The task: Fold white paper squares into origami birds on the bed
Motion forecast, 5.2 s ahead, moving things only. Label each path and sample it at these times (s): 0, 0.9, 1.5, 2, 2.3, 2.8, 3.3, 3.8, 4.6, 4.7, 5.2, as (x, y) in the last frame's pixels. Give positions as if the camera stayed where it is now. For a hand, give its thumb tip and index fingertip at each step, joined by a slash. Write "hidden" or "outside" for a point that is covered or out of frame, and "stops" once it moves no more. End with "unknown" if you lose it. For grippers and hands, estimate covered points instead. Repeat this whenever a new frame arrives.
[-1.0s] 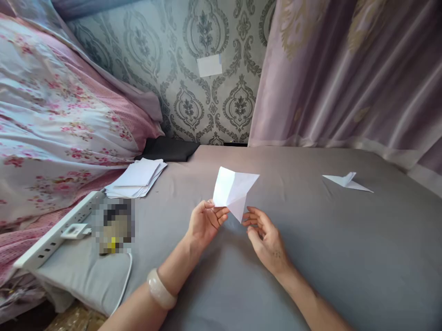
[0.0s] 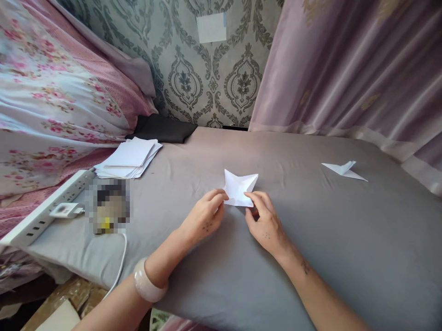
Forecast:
partly folded white origami paper: (238, 189) (228, 186) (223, 186) (225, 185) (229, 183) (237, 184) (231, 185) (231, 183) (235, 185) stops
left hand: (223, 206)/(235, 202) (206, 203)/(213, 198) (209, 208)/(221, 202) (218, 204)/(224, 200) (223, 207)/(229, 201) (223, 205)/(230, 200) (218, 204)/(229, 200) stops
right hand: (251, 210)/(244, 194) (239, 201)/(232, 201) (238, 189)/(237, 196) (235, 188)/(235, 192) (233, 189)/(231, 195) (248, 204)/(238, 198) (242, 200)/(232, 198) (245, 206)/(229, 196) (246, 206)/(231, 199) stops

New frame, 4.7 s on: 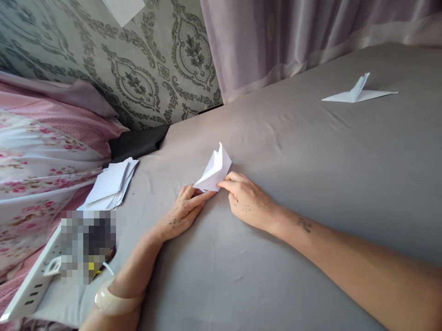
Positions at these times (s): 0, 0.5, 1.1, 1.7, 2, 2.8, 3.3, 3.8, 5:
partly folded white origami paper: (216, 171) (215, 171) (212, 172) (209, 172) (210, 172) (208, 173) (212, 176) (197, 193) (199, 94)
left hand: (202, 203)/(216, 192) (202, 203)/(216, 191) (197, 201)/(204, 197) (189, 194)/(192, 192) (193, 191)/(195, 184) (195, 199)/(197, 195) (187, 196)/(196, 196) (176, 189)/(196, 184) (182, 91)/(208, 86)
right hand: (236, 193)/(216, 192) (234, 193)/(216, 194) (231, 199)/(215, 193) (220, 202)/(214, 192) (219, 204)/(213, 190) (220, 205)/(213, 191) (235, 189)/(229, 180) (214, 203)/(212, 203) (198, 94)/(206, 106)

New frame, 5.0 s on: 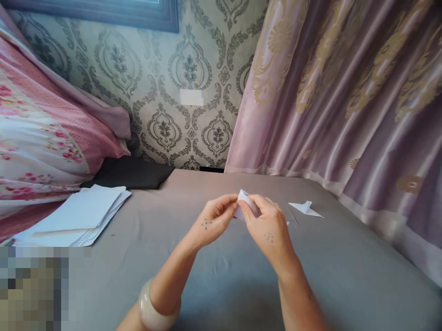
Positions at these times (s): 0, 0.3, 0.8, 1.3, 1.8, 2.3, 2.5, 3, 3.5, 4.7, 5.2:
partly folded white origami paper: (244, 203) (248, 203) (251, 195) (248, 187) (244, 183) (247, 181) (253, 183) (251, 183) (249, 184) (256, 206) (250, 210)
left hand: (242, 205)/(249, 200) (241, 200)/(244, 196) (240, 201)/(246, 194) (226, 189)/(232, 185) (233, 194)/(238, 185) (231, 195)/(236, 183) (237, 199)/(240, 187) (239, 200)/(242, 190) (236, 198)/(238, 188) (228, 199)/(232, 185) (230, 197)/(236, 185)
right hand: (243, 202)/(242, 206) (252, 200)/(253, 188) (242, 203)/(238, 202) (277, 198)/(279, 190) (248, 203)/(246, 196) (248, 203)/(254, 197) (251, 202)/(253, 199) (253, 203)/(256, 198) (248, 204)/(250, 189) (281, 219)/(268, 193) (256, 224)/(253, 209)

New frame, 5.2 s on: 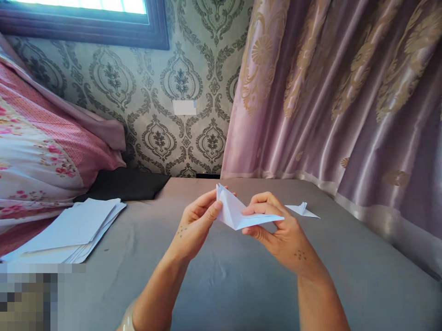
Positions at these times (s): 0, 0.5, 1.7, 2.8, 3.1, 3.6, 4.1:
partly folded white origami paper: (240, 214) (235, 219) (231, 212) (232, 209) (233, 209) (234, 213) (234, 209)
left hand: (220, 203)/(227, 190) (228, 210)/(238, 199) (233, 204)/(232, 193) (228, 203)/(231, 203) (228, 204)/(231, 203) (228, 207)/(232, 205) (237, 218)/(237, 203)
right hand: (246, 228)/(242, 213) (238, 220)/(245, 211) (236, 211)/(235, 211) (241, 209)/(234, 207) (237, 212)/(240, 206) (238, 213)/(237, 209) (237, 214)/(239, 214)

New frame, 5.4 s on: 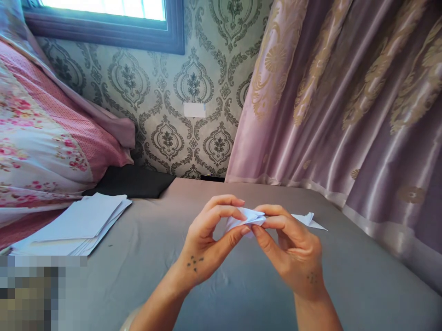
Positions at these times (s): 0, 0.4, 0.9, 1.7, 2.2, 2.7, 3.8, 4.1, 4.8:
partly folded white origami paper: (247, 219) (248, 221) (249, 227) (253, 235) (230, 206) (247, 215) (247, 205) stops
left hand: (245, 230)/(247, 221) (245, 230)/(248, 228) (246, 225)/(245, 227) (254, 231)/(249, 221) (228, 200)/(228, 199) (249, 218)/(248, 208) (244, 216)/(243, 206) (243, 216)/(244, 205) (240, 215)/(242, 210)
right hand: (256, 231)/(257, 232) (259, 232)/(256, 231) (257, 228)/(259, 228) (256, 228)/(255, 230) (260, 215)/(257, 202) (256, 214)/(257, 202) (255, 219)/(252, 205) (256, 220)/(248, 207) (253, 222)/(252, 215)

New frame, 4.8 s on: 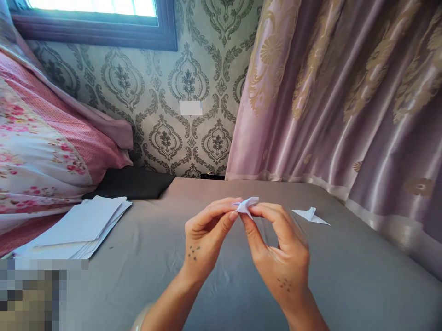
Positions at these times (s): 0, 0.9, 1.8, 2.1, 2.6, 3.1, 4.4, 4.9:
partly folded white origami paper: (245, 206) (247, 226) (249, 226) (249, 228) (251, 233) (245, 233) (242, 211) (246, 222)
left hand: (236, 213)/(238, 209) (239, 217)/(243, 218) (245, 222)/(248, 222) (246, 224)/(249, 225) (251, 229)/(251, 230) (258, 232)/(249, 227) (241, 219)/(242, 206) (244, 219)/(249, 221)
right hand: (250, 220)/(248, 213) (256, 221)/(253, 227) (256, 225)/(253, 228) (258, 231)/(252, 228) (259, 232)/(254, 231) (248, 242)/(241, 236) (250, 223)/(245, 218) (248, 228)/(246, 219)

